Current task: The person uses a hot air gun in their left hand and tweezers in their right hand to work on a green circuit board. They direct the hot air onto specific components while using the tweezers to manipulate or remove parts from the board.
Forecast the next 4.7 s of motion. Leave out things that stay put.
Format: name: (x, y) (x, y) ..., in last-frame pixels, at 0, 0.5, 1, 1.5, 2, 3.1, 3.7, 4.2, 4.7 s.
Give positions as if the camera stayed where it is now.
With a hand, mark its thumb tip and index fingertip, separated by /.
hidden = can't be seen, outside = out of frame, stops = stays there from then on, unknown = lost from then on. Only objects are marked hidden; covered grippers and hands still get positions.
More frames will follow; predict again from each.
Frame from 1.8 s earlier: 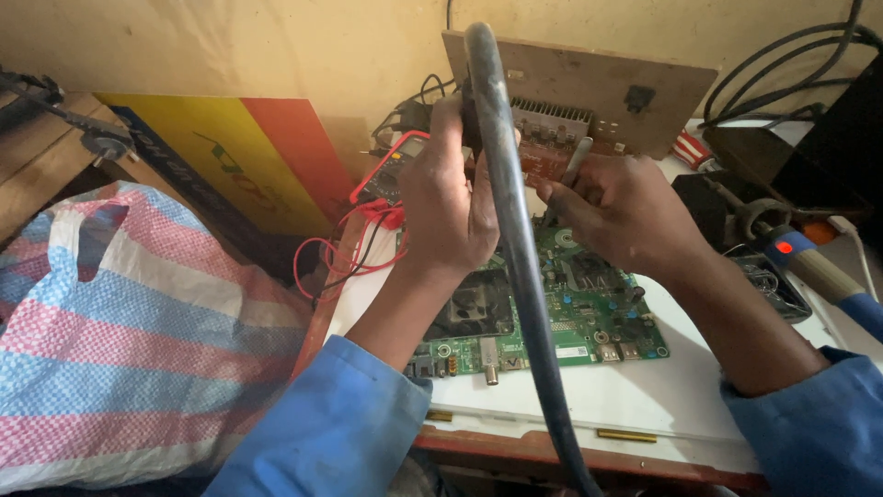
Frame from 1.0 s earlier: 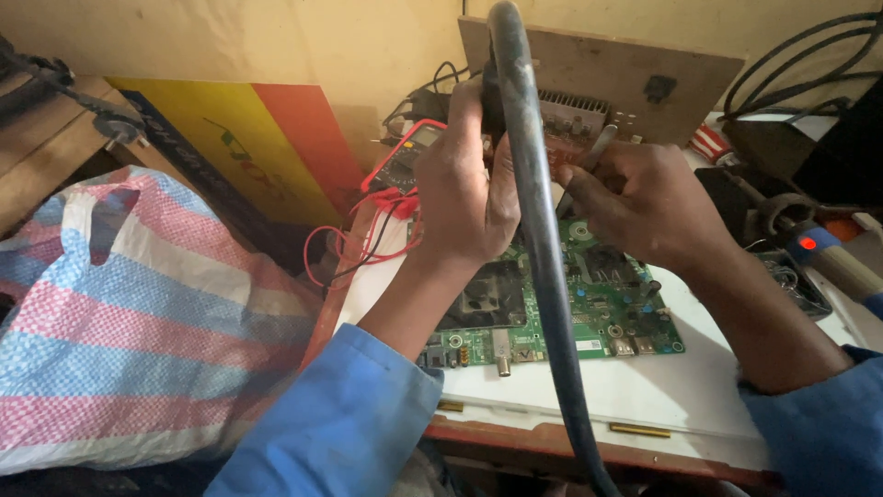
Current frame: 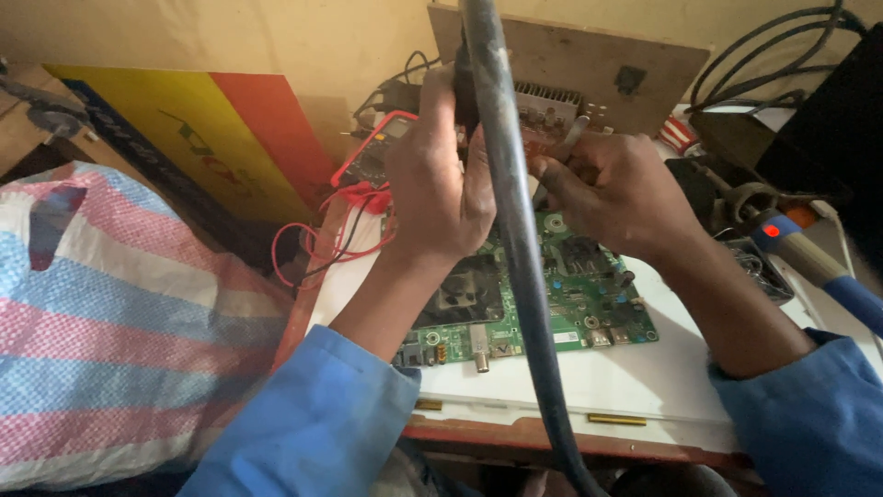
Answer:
black hot air gun with hose: (470, 105) (462, 103) (466, 106) (464, 104) (460, 104) (483, 106) (478, 107) (440, 111) (462, 119)
metal tweezers: (561, 153) (558, 157) (560, 163) (563, 148) (557, 160) (571, 141) (562, 148) (561, 145) (603, 100)
left hand: (488, 124)/(478, 97) (483, 119)/(481, 91) (488, 120)/(480, 91) (484, 119)/(482, 94) (491, 119)/(482, 91) (503, 114)/(485, 82) (497, 119)/(482, 88) (461, 118)/(450, 71) (487, 106)/(479, 92)
right hand: (538, 166)/(553, 196) (539, 161)/(550, 188) (539, 177)/(549, 193) (547, 157)/(548, 174) (537, 173)/(544, 190) (547, 181)/(551, 181) (540, 179)/(536, 181) (547, 155)/(553, 183) (556, 175)/(557, 170)

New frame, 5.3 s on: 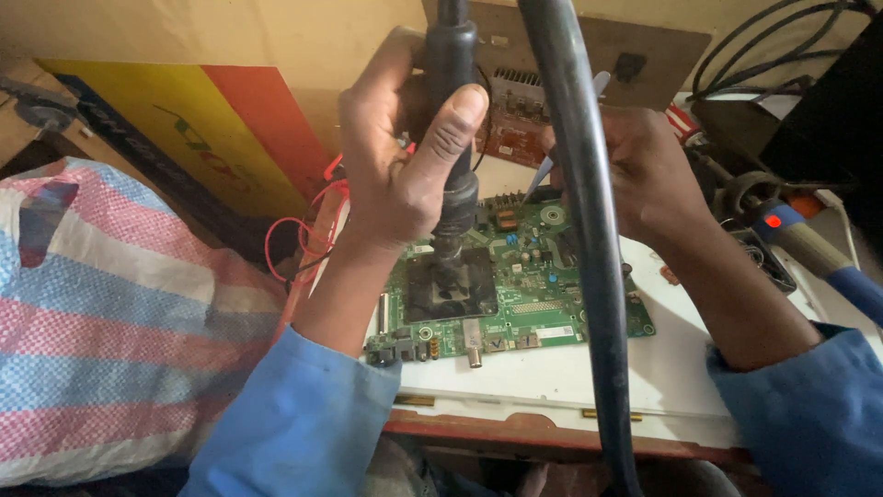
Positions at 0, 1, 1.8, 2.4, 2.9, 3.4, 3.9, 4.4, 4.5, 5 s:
left hand: (476, 92)/(467, 89) (468, 86)/(459, 82) (470, 91)/(454, 99) (474, 91)/(457, 101) (472, 91)/(454, 98) (474, 94)/(454, 102) (474, 94)/(459, 100) (472, 93)/(457, 100) stops
right hand: (544, 144)/(551, 176) (539, 145)/(550, 190) (538, 147)/(555, 189) (549, 137)/(565, 182) (545, 141)/(561, 183) (541, 166)/(523, 155) (537, 172)/(541, 192) (538, 165)/(555, 195) (539, 160)/(560, 190) (547, 143)/(572, 190)

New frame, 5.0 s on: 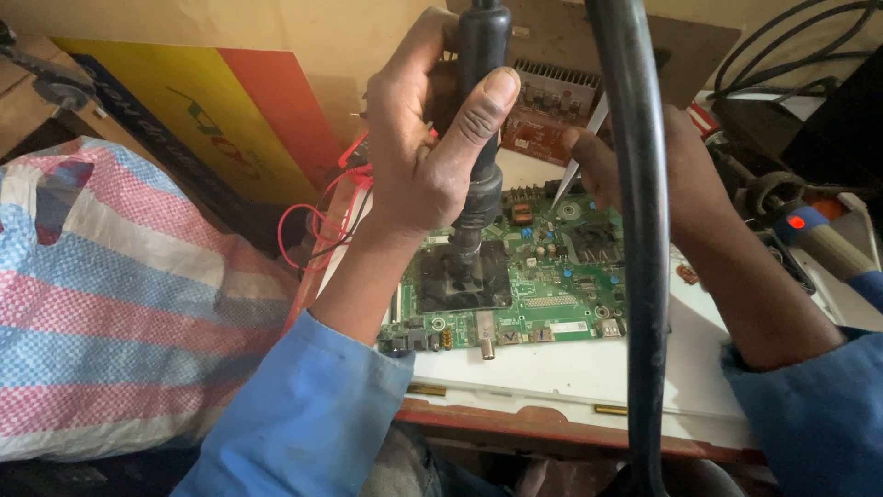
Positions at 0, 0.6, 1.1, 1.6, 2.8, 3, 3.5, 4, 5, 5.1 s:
metal tweezers: (578, 156) (576, 154) (578, 150) (579, 143) (583, 144) (584, 143) (582, 146) (569, 163) (613, 124) (558, 182)
left hand: (508, 74)/(484, 87) (510, 74)/(490, 78) (510, 75)/(490, 83) (511, 77)/(496, 78) (509, 78)/(500, 70) (510, 78)/(497, 73) (508, 73)/(486, 81) (499, 70)/(483, 67) (516, 86)/(489, 91) (520, 97)/(493, 102)
right hand: (568, 134)/(591, 183) (564, 144)/(587, 168) (563, 143)/(586, 178) (562, 145)/(571, 172) (568, 139)/(577, 162) (568, 137)/(576, 151) (560, 150)/(567, 170) (560, 152)/(573, 179) (560, 179)/(569, 189) (562, 173)/(576, 188)

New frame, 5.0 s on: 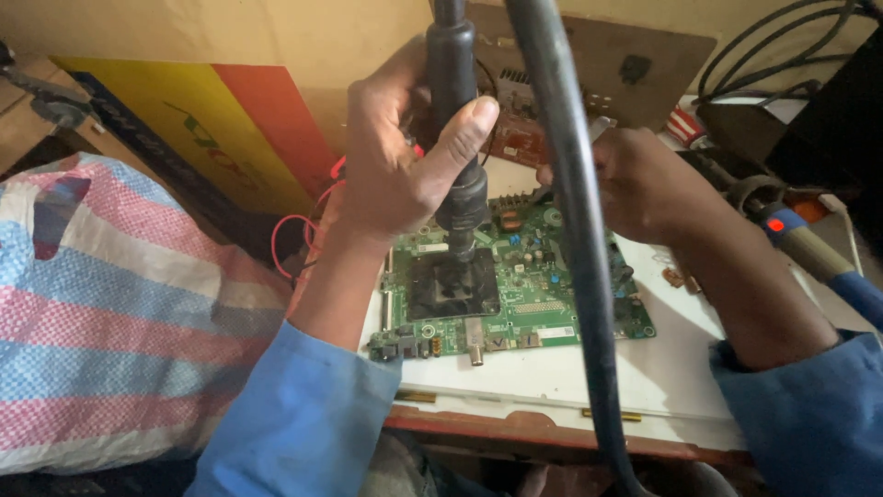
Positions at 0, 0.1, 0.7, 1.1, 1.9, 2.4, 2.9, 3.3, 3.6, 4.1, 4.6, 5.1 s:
black hot air gun with hose: (455, 117) (458, 118) (460, 103) (479, 83) (479, 90) (490, 100) (490, 102) (490, 105) (492, 105) (502, 109) stops
metal tweezers: (596, 133) (544, 189) (570, 156) (566, 162) (568, 164) (564, 162) (571, 163) (573, 161) (573, 160) (561, 166) (571, 160) (572, 161)
left hand: (490, 102)/(466, 107) (494, 113)/(471, 116) (493, 96)/(453, 137) (515, 63)/(490, 102) (512, 77)/(478, 122) (521, 89)/(499, 137) (528, 86)/(499, 129) (528, 88)/(499, 124) (531, 92)/(503, 127) (540, 100)/(504, 139) stops
right hand: (547, 186)/(556, 197) (547, 181)/(562, 195) (545, 170)/(547, 155) (541, 167)/(533, 151) (544, 174)/(589, 197) (545, 171)/(559, 192) (530, 156)/(543, 180) (545, 154)/(559, 191) (534, 147)/(545, 176) (540, 153)/(553, 184) (541, 159)/(555, 183) (540, 157)/(561, 195)

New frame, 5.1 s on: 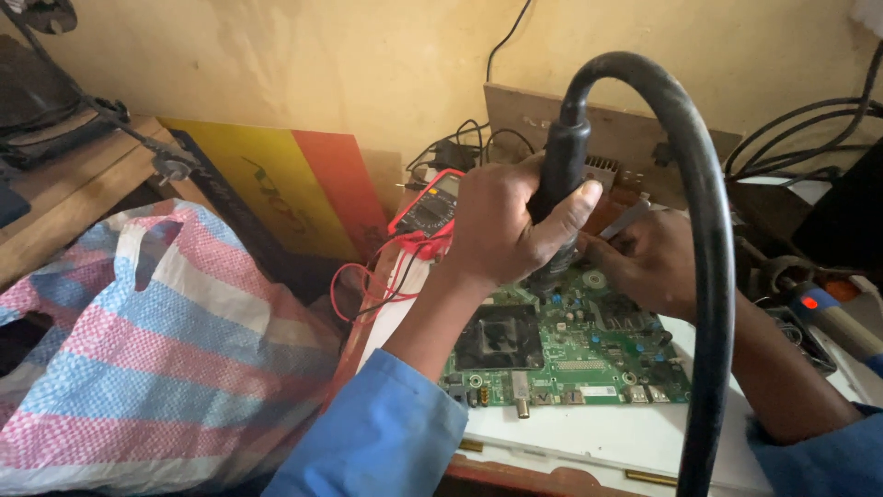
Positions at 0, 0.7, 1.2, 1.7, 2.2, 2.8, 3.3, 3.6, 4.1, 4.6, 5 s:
right hand: (581, 225)/(600, 260) (582, 239)/(571, 234) (590, 245)/(597, 249) (580, 244)/(593, 251) (580, 246)/(589, 263) (577, 243)/(590, 261) (578, 246)/(592, 273) stops

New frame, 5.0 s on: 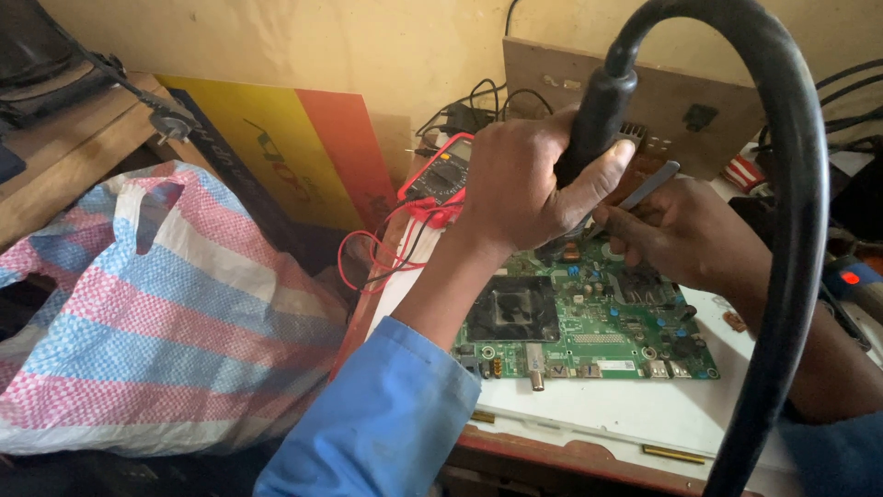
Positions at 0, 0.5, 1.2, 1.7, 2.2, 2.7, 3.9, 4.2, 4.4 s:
right hand: (596, 215)/(610, 241) (595, 221)/(607, 226) (595, 220)/(603, 225) (598, 219)/(604, 222) (595, 220)/(607, 225) (595, 219)/(603, 219) (596, 219)/(610, 231) (599, 220)/(613, 236) (596, 218)/(617, 241)

